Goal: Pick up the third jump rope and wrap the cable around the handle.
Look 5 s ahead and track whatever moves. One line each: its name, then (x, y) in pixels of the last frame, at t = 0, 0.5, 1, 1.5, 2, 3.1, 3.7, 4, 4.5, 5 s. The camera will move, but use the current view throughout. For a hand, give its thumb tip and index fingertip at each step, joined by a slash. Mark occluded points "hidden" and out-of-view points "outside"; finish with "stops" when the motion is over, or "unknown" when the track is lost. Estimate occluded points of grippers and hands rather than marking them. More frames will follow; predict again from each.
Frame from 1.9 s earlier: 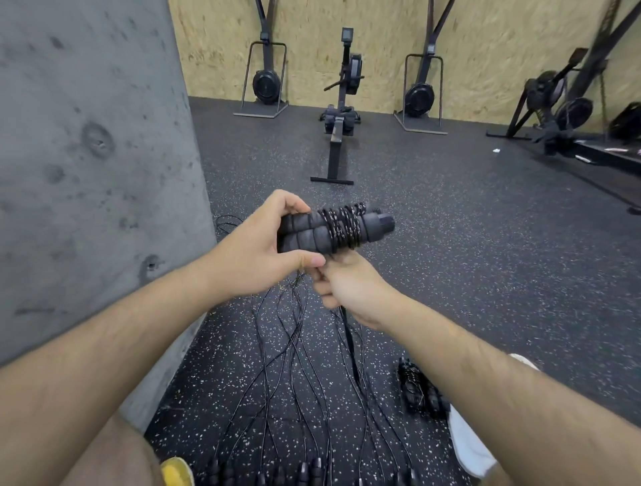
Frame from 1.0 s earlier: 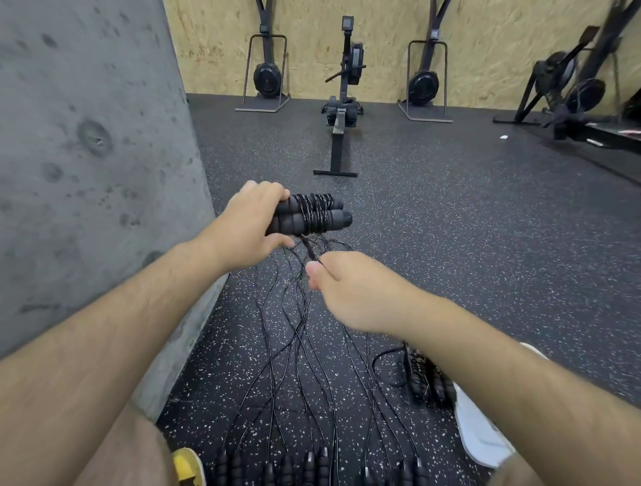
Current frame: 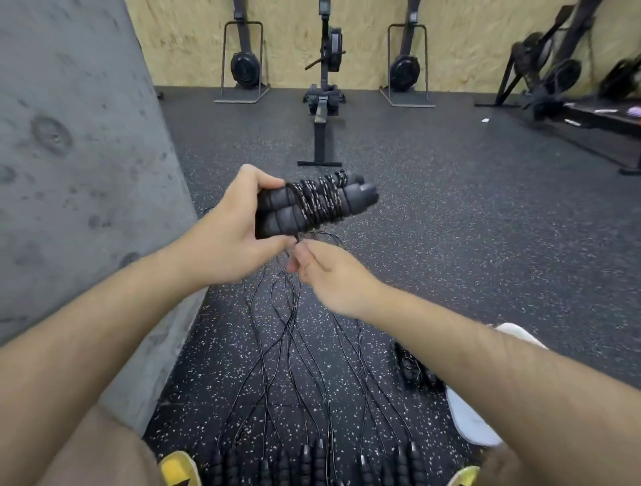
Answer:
black jump rope with foam handles: (314, 203) (274, 226) (321, 280) (313, 198) (285, 192) (260, 172) (275, 182) (272, 176) (281, 174) (279, 173)
left hand: (297, 241)/(278, 186) (244, 247)/(250, 209) (284, 286)/(301, 253) (305, 237)/(277, 189) (280, 223)/(252, 191) (247, 166)/(254, 141) (259, 183)/(282, 166) (257, 198)/(273, 163) (265, 195)/(279, 160) (266, 187)/(277, 155)
right hand: (298, 245)/(293, 269) (274, 279)/(298, 293) (329, 208)/(327, 217) (293, 245)/(291, 262) (271, 244)/(293, 257) (325, 184)/(316, 182) (307, 196)/(292, 171) (320, 205)/(310, 164) (297, 212)/(301, 205) (297, 206)/(288, 209)

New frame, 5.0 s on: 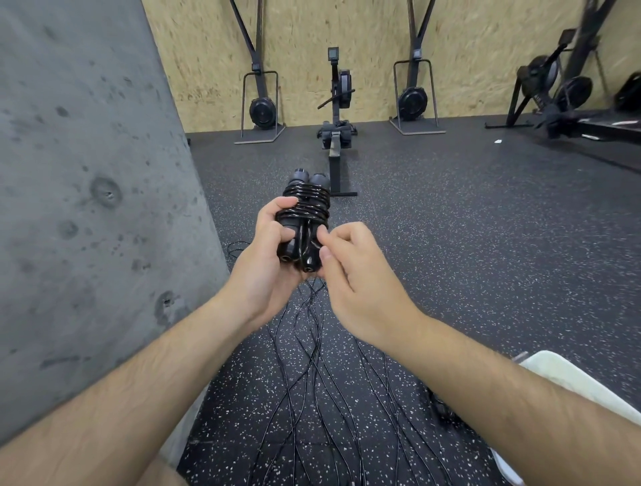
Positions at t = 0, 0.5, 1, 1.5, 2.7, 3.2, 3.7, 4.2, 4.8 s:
black jump rope with foam handles: (304, 218) (315, 222) (318, 221) (319, 222) (324, 229) (328, 266) (334, 259) (359, 232) (410, 257)
left hand: (293, 231)/(303, 204) (304, 243)/(313, 208) (306, 236)/(317, 207) (314, 240)/(321, 211) (313, 268)/(328, 225) (320, 283)/(342, 245) (328, 290)/(344, 221) (361, 277)/(352, 220) (400, 279)/(415, 236)
right hand: (322, 248)/(314, 250) (334, 258)/(332, 254) (336, 246)/(332, 246) (322, 239)/(321, 232) (320, 244)/(304, 234) (342, 224)/(334, 217) (355, 232)/(346, 233) (356, 259)/(375, 222) (443, 281)/(428, 239)

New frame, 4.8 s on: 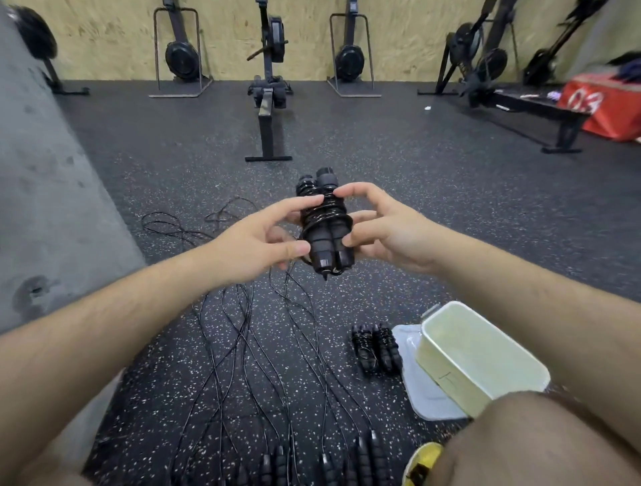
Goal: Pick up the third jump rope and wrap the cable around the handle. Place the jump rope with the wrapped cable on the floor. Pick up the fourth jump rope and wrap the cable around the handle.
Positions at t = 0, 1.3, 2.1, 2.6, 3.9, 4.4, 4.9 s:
black jump rope with foam handles: (324, 222) (379, 332) (381, 348) stops
black jump rope with foam handles: (371, 459) (371, 459) (375, 458) (374, 463) (274, 307) (238, 359) (219, 305)
left hand: (305, 247)/(319, 198) (372, 342)/(374, 322) (354, 406)/(351, 408) (354, 415)/(357, 410) (287, 196)/(297, 205) (258, 233)/(255, 251) (268, 232)/(262, 245)
right hand: (351, 247)/(335, 202) (388, 341)/(385, 326) (365, 408)/(366, 408) (357, 420)/(367, 420) (283, 234)/(286, 243) (245, 209)/(249, 213) (260, 179)/(256, 184)

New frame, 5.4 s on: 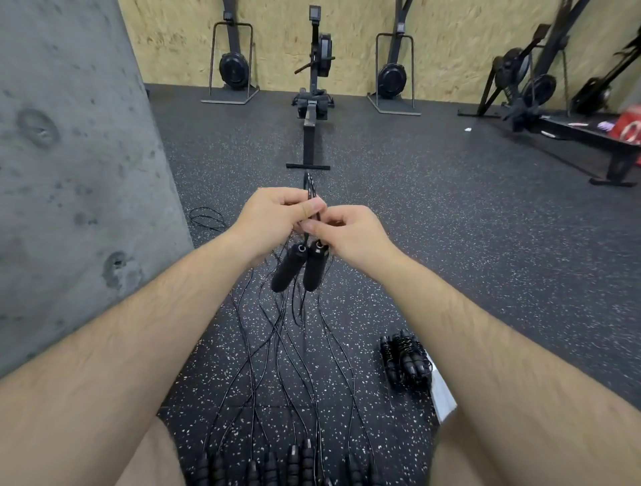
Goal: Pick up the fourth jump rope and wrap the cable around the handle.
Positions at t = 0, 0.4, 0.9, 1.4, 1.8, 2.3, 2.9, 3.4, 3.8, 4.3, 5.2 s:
black jump rope with foam handles: (302, 267) (301, 273) (293, 261) (294, 226) (297, 248) (302, 226) (293, 191) (246, 205) (276, 206) (286, 209) (293, 221)
left hand: (319, 204)/(321, 212) (319, 255)/(324, 230) (313, 228)/(308, 214) (303, 199)/(289, 209) (302, 282)/(299, 215) (311, 264)/(295, 197) (295, 218)/(289, 172) (241, 226)/(251, 174) (271, 227)/(279, 177) (281, 229)/(285, 182) (288, 242)/(283, 194)
right hand: (303, 225)/(322, 241) (308, 211)/(320, 231) (319, 214)/(307, 216) (291, 264)/(313, 205) (316, 270)/(300, 228) (318, 240)/(322, 217) (207, 262)/(219, 241) (285, 218)/(286, 232) (296, 209)/(306, 225) (316, 208)/(320, 217) (308, 245)/(317, 214)

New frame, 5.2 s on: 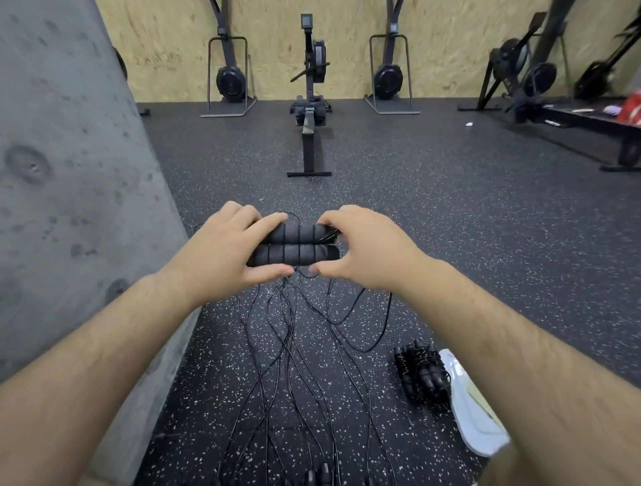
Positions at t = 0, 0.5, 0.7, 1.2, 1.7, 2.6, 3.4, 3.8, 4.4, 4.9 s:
black jump rope with foam handles: (292, 245) (299, 242) (297, 247) (295, 273) (310, 269) (270, 223) (311, 246) (270, 223) (285, 258) (315, 250)
left hand: (289, 268)/(280, 216) (304, 266)/(280, 201) (303, 270)/(285, 216) (298, 293)/(291, 252) (315, 292)/(309, 243) (277, 249)/(256, 216) (315, 270)/(303, 218) (281, 243)/(260, 208) (292, 279)/(277, 239) (325, 276)/(314, 232)
right hand: (309, 270)/(318, 235) (318, 265)/(326, 237) (314, 270)/(324, 243) (346, 261)/(350, 269) (347, 229)/(334, 236) (296, 270)/(315, 285) (333, 259)/(317, 257) (287, 253)/(283, 281) (322, 241)/(327, 254) (336, 258)/(325, 259)

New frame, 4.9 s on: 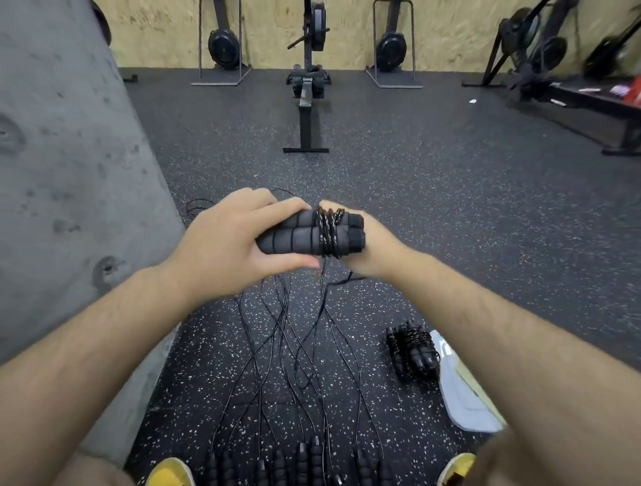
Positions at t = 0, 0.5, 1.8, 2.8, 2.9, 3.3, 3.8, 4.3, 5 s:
black jump rope with foam handles: (309, 233) (282, 213) (298, 233) (301, 206) (285, 186) (256, 187) (276, 232) (333, 265) (286, 211)
left hand: (318, 261)/(308, 214) (287, 239)/(275, 181) (280, 257)/(290, 213) (297, 232)/(299, 196) (282, 209)/(278, 185) (260, 210)/(245, 181) (269, 255)/(272, 211) (299, 286)/(333, 235) (268, 241)/(274, 193)
right hand: (331, 241)/(319, 242) (283, 247)/(283, 269) (316, 234)/(350, 244) (300, 227)/(298, 229) (294, 224)/(292, 240) (278, 232)/(273, 265) (301, 242)/(319, 253) (351, 197)/(345, 203) (284, 264)/(291, 283)

